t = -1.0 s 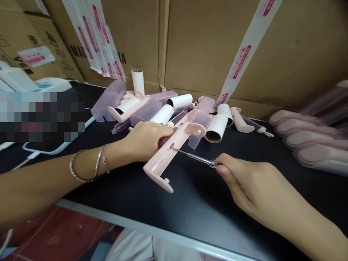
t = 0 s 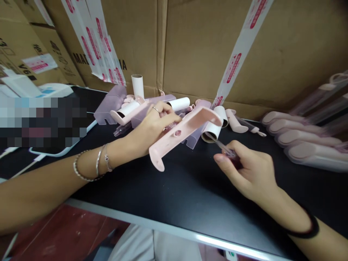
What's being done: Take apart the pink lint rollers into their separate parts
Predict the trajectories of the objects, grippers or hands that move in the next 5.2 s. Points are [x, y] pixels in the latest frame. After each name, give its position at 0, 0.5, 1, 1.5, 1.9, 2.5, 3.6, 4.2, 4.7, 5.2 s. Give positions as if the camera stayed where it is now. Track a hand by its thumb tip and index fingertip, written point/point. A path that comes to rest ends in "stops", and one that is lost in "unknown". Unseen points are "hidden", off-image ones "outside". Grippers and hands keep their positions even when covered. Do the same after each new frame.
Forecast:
clear-handled screwdriver: [224, 149] [287, 122] [245, 141] [215, 154] [215, 156] [209, 154] [204, 151] [206, 153] [201, 153] [198, 152]
pink roller frame without handle: [182, 133] [203, 158] [190, 131] [189, 135] [188, 135] [185, 134] [183, 130] [186, 133] stops
left hand: [176, 122]/[177, 123] [181, 135]/[188, 136] [196, 155]/[189, 157] [189, 152]/[178, 164] [189, 142]/[185, 155] [187, 139]/[184, 153] [184, 141]/[179, 151] [186, 140]/[182, 155] [184, 149]/[175, 154] [182, 149]/[177, 151]
right hand: [218, 157]/[230, 164] [215, 156]/[242, 151] unknown

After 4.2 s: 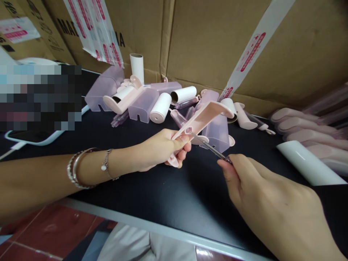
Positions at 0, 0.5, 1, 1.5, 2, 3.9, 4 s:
clear-handled screwdriver: [214, 151] [208, 150] [203, 149] [199, 147] [226, 143] outside hidden
pink roller frame without handle: [194, 127] [190, 127] [191, 127] [202, 135] [191, 121] [194, 105] [194, 105]
pink roller frame with heart-loop handle: [329, 156] [329, 156] [329, 156] [329, 156] [329, 156] outside outside
translucent purple roller cover: outside outside outside outside outside [343, 162] outside
left hand: [191, 134]/[186, 151] [187, 144]/[178, 150] [185, 144]/[180, 147] [190, 149]/[187, 153] [197, 141]/[191, 144] [188, 144]/[203, 126] [190, 147]/[206, 134]
right hand: [224, 166]/[241, 186] [214, 162]/[226, 176] [208, 158]/[217, 170] [202, 152]/[209, 163] [229, 154]/[239, 162] outside outside

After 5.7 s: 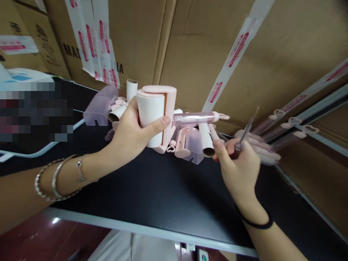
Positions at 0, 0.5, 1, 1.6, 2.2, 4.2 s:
clear-handled screwdriver: [246, 130] [223, 156] [205, 123] [186, 109] [192, 109] [239, 114]
pink roller frame with heart-loop handle: hidden [194, 144] [190, 157] [176, 168] [178, 170] [202, 153]
white adhesive roll: hidden [174, 145] [177, 152] [172, 151] [174, 153] [167, 129]
right hand: [212, 145]/[226, 156] [187, 177]/[206, 161] [190, 150]/[195, 145] [183, 135]/[188, 136] [181, 157]/[192, 141] [216, 137]/[228, 137]

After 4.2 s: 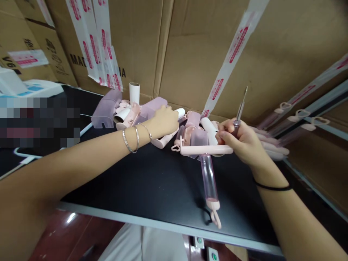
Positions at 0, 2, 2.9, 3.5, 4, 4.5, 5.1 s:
clear-handled screwdriver: [240, 110] hidden [197, 149] [227, 133] [240, 133] [244, 139] [248, 133]
pink roller frame with heart-loop handle: [206, 150] hidden [223, 146] stops
white adhesive roll: [170, 128] [176, 140] [162, 126] [194, 145] [201, 147] [201, 147] [204, 148]
left hand: [178, 125]/[174, 122] [182, 143]/[182, 136] [170, 128]/[168, 122] [197, 172]/[195, 134] [187, 173]/[196, 139] [184, 168]/[195, 139] [190, 173]/[198, 139]

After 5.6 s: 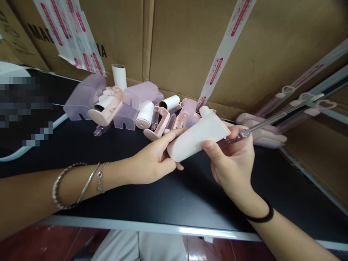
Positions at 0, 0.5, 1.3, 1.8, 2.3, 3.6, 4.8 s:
clear-handled screwdriver: [264, 124] [252, 116] [191, 146] [192, 148] [192, 146] [289, 109] [197, 147]
white adhesive roll: [198, 138] [197, 139] [163, 116] [164, 117] [165, 116] [215, 135] [193, 153]
left hand: [179, 164]/[194, 130] [190, 164]/[195, 139] [172, 126]/[174, 119] [181, 141]/[175, 123] [179, 139]/[175, 125] [175, 160]/[184, 141] [176, 160]/[189, 145]
right hand: [205, 142]/[229, 141] [208, 140]/[225, 139] [200, 150]/[206, 154] [197, 152]/[207, 158] [200, 150]/[208, 155] [216, 137]/[241, 127] [204, 158]/[204, 152]

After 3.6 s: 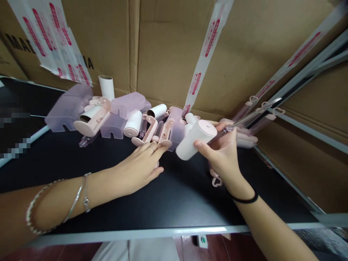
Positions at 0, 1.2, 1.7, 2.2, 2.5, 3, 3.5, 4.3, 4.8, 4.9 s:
clear-handled screwdriver: [245, 118] [183, 152] [173, 160] [177, 154] [187, 151] [192, 153] [175, 162] [226, 123] hidden hidden
pink roller frame with heart-loop handle: [201, 142] [201, 142] [201, 142] [201, 142] [201, 142] [201, 142] [201, 142] [201, 142] [210, 144] [210, 143]
white adhesive roll: [196, 140] [179, 158] [174, 158] [178, 155] [177, 153] [177, 157] [175, 163] [183, 174] [176, 159] [176, 159]
round pink end cap: [207, 128] hidden hidden hidden [160, 152] [162, 156] hidden hidden hidden hidden
left hand: [164, 166]/[171, 147] [163, 165]/[176, 151] [156, 165]/[172, 146] [168, 167]/[173, 148] [168, 163]/[171, 145] [170, 167]/[174, 147] [173, 172]/[175, 151] [165, 183]/[179, 171] [167, 169]/[172, 147] [167, 169]/[174, 148]
right hand: [196, 142]/[215, 133] [189, 161]/[189, 156] [188, 159]/[188, 163] [186, 158]/[188, 156] [196, 155]/[200, 153] [208, 153]/[198, 150] [201, 162]/[191, 161] [221, 132]/[227, 136] [205, 150]/[214, 150] [209, 151]/[216, 150]

